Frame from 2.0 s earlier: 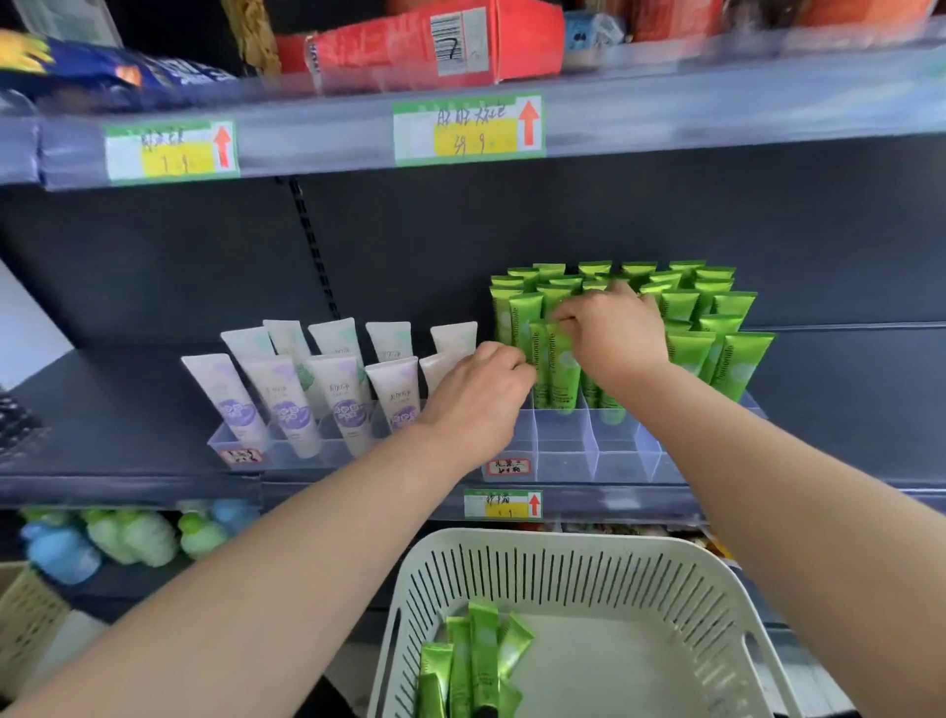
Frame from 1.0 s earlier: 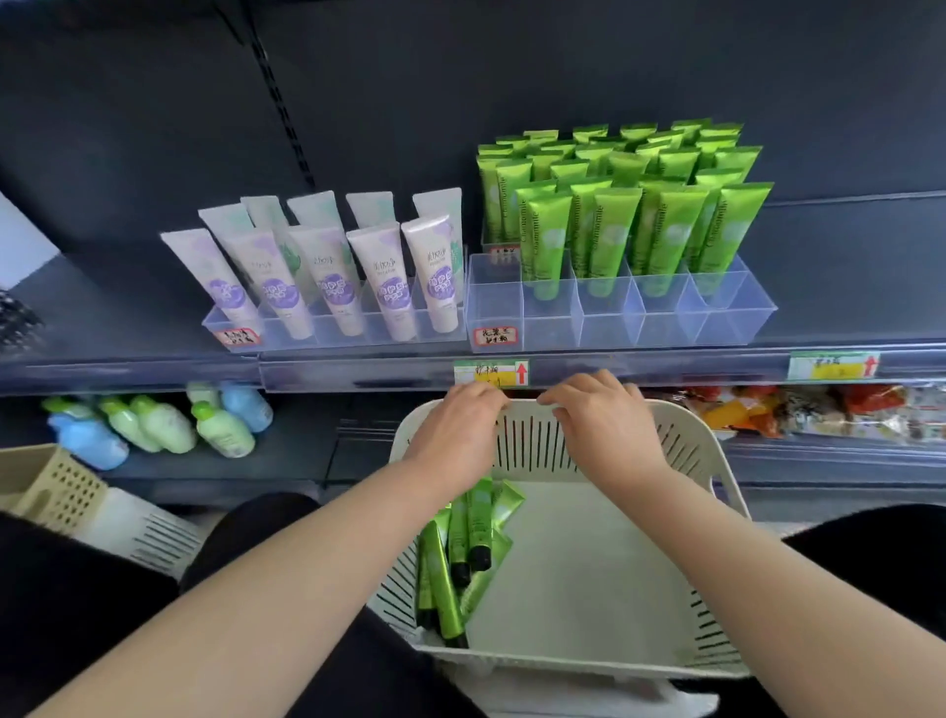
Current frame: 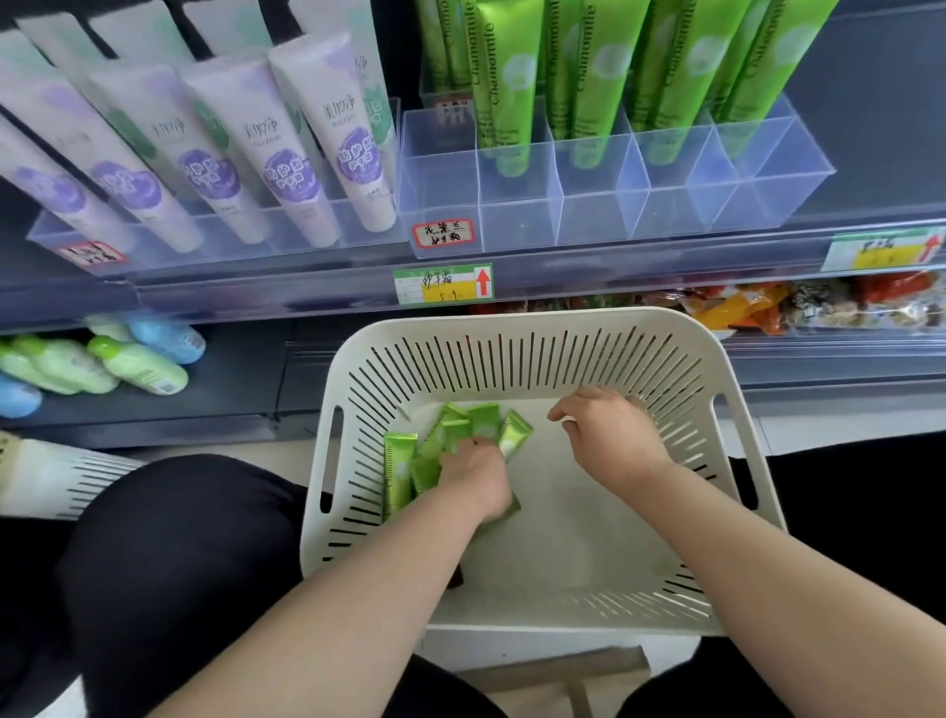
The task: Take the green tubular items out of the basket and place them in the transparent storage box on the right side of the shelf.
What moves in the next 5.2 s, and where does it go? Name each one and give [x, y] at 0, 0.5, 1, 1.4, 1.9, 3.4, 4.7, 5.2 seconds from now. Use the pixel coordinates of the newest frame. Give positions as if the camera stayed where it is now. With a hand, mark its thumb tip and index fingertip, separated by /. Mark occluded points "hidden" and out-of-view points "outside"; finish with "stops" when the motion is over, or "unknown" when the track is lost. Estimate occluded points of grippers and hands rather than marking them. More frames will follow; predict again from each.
green tube with black cap: hidden [553, 481] [564, 519] [574, 550] [587, 495] [557, 190] [504, 49] [436, 97]
green tube with black cap: [483, 425] [508, 512] [508, 512] [508, 512] [509, 509] [450, 127] [415, 74] hidden
left hand: [482, 491]/[472, 443] [447, 457]/[476, 436] [451, 459]/[467, 431] [452, 465]/[468, 440] [480, 471]/[483, 455] [414, 8]/outside [359, 24]/outside [313, 144]/[359, 112]
right hand: [572, 416]/[550, 407] [562, 454]/[543, 426] [525, 484]/[535, 472] [526, 522]/[510, 474] [577, 442]/[558, 423] [611, 59]/[573, 55] outside outside

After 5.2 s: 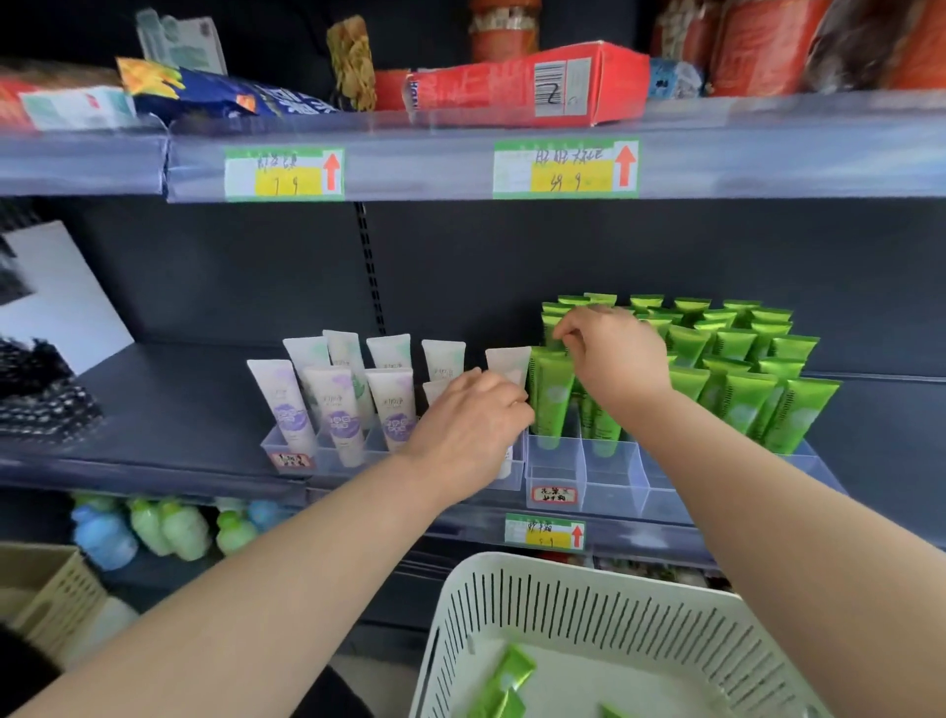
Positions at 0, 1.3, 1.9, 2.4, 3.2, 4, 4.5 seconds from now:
green tube with black cap: [553, 397] [607, 406] stops
green tube with black cap: [612, 712] [612, 712] [612, 712] outside outside outside [725, 633]
green tube with black cap: outside outside outside outside outside outside [678, 607]
left hand: [491, 433]/[523, 420] [538, 483]/[565, 474] [532, 660]/[559, 647] outside/[543, 709] outside [595, 706]/[590, 685] [665, 549]/[672, 538]
right hand: [577, 331]/[559, 333] [617, 410]/[589, 382] [646, 641]/[614, 616] outside/[612, 697] outside/[624, 705] [662, 698]/[646, 689] [742, 588]/[723, 573]

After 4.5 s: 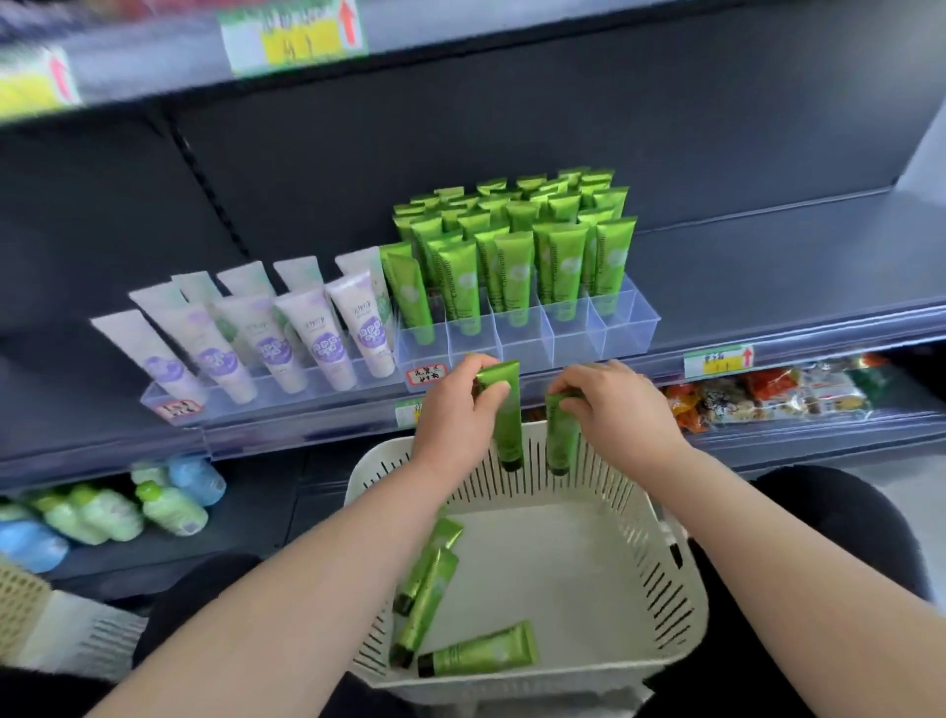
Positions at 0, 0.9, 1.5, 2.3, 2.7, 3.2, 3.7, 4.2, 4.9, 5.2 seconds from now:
green tube with black cap: [560, 432] [630, 290] [633, 290] [643, 278] stops
green tube with black cap: [504, 415] [585, 259] [586, 290] stops
green tube with black cap: [479, 653] [479, 653] [479, 653] [479, 653] [479, 653] [474, 647] [502, 589] [542, 548] [528, 322] [510, 293]
green tube with black cap: [424, 605] [424, 605] [424, 605] [424, 605] [424, 605] [440, 591] [455, 577] [470, 563] [451, 384] [447, 339]
left hand: [505, 382]/[507, 371] [576, 220]/[579, 200] [578, 258]/[584, 238] [504, 350]/[502, 337] [450, 495]/[446, 479] [445, 534]/[443, 516] [436, 551]/[444, 530] [453, 564]/[456, 556] [444, 354]/[444, 330] [437, 306]/[439, 277]
right hand: [566, 394]/[553, 389] [641, 247]/[624, 238] [654, 247]/[627, 219] [583, 384]/[556, 363] [508, 532]/[492, 518] [512, 642]/[508, 618] [523, 573]/[511, 568] [544, 525]/[535, 521] [536, 286]/[529, 268] [534, 261]/[506, 237]

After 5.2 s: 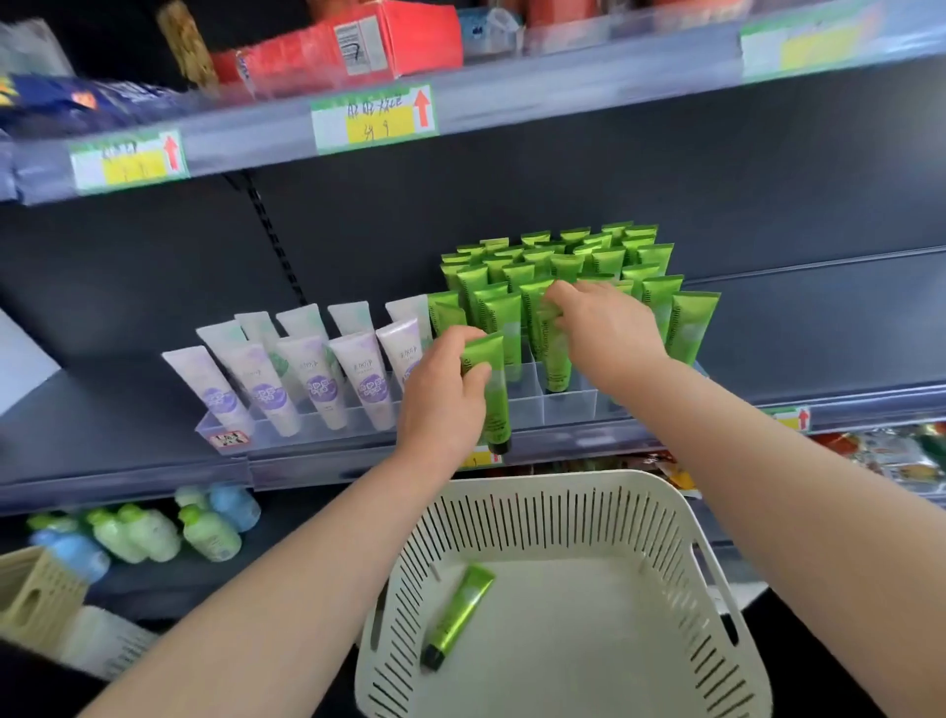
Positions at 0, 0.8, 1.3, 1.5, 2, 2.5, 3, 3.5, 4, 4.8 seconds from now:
green tube with black cap: [491, 391] [506, 363] stops
green tube with black cap: [457, 616] [457, 616] [457, 616] [457, 616] [477, 578] [490, 603] [496, 528] [447, 332] [463, 363] hidden
left hand: [483, 359]/[487, 332] [487, 346]/[503, 313] [469, 454]/[493, 450] [473, 527]/[488, 514] [458, 585]/[461, 570] [464, 616]/[465, 599] [504, 515]/[492, 491] [438, 307]/[435, 293] [454, 323]/[456, 301] [654, 273]/[656, 259]
right hand: [579, 318]/[552, 294] [591, 342]/[563, 318] [569, 461]/[539, 442] [561, 513]/[528, 491] [570, 579]/[542, 560] [566, 579]/[539, 559] [568, 519]/[540, 498] [570, 390]/[541, 368] [617, 387]/[592, 375] [709, 307]/[713, 276]

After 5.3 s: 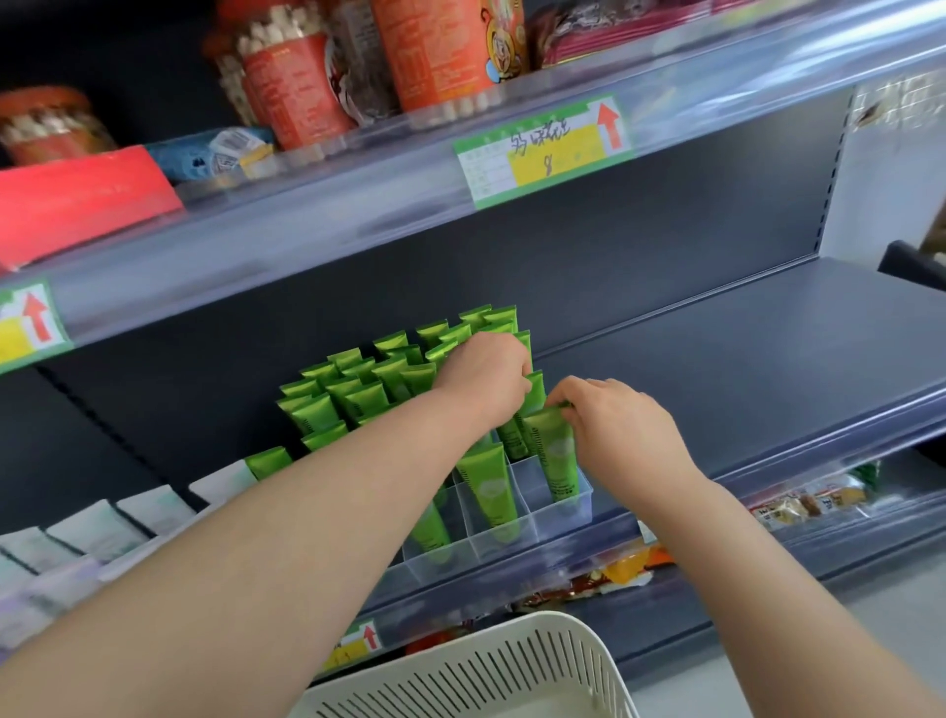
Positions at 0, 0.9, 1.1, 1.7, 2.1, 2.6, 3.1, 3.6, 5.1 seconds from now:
green tube with black cap: [491, 490] [491, 490] [491, 490] [492, 491] [472, 495] stops
green tube with black cap: [430, 529] [430, 529] [430, 529] [430, 529] [430, 529] [430, 529] [430, 529] [428, 516] [407, 533]
left hand: [521, 375]/[514, 387] [510, 356]/[520, 365] [493, 346]/[502, 341] [470, 399]/[469, 400] [453, 370]/[456, 367] [461, 378]/[460, 369] [393, 389]/[400, 379] [380, 408]/[392, 397] [404, 388]/[410, 385]
right hand: [574, 409]/[550, 392] [562, 400]/[558, 377] [540, 398]/[533, 378] [519, 451]/[491, 444] [494, 406]/[484, 406] [538, 415]/[500, 395] [428, 448]/[420, 427] [431, 465]/[414, 457] [444, 410]/[440, 400]

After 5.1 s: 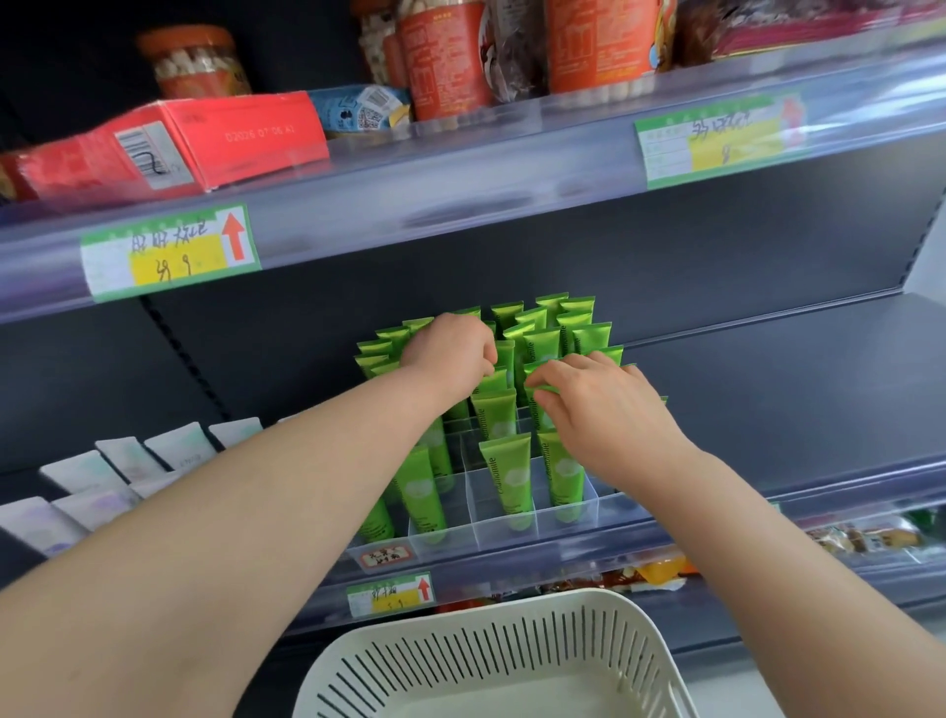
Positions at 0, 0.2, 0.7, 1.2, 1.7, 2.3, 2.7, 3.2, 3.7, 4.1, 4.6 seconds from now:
green tube with black cap: [421, 491] [421, 491] [419, 489] [441, 496] stops
green tube with black cap: [375, 523] [375, 523] [375, 523] [375, 523] [375, 523] [375, 523] [375, 523] [363, 501] [373, 502] stops
left hand: [487, 360]/[492, 359] [466, 362]/[471, 357] [377, 390]/[388, 379] [414, 407]/[423, 392] [427, 374]/[424, 376] [418, 375]/[433, 371] [381, 382]/[388, 373] [319, 397]/[333, 388] [348, 417]/[371, 408] [368, 407]/[385, 406] [341, 396]/[368, 391]
right hand: [537, 384]/[529, 375] [499, 387]/[492, 372] [434, 442]/[424, 453] [435, 433]/[437, 428] [472, 404]/[460, 393] [487, 400]/[483, 394] [406, 418]/[402, 398] [357, 443]/[344, 444] [377, 425]/[383, 423] [421, 416]/[410, 413] [431, 406]/[425, 405]

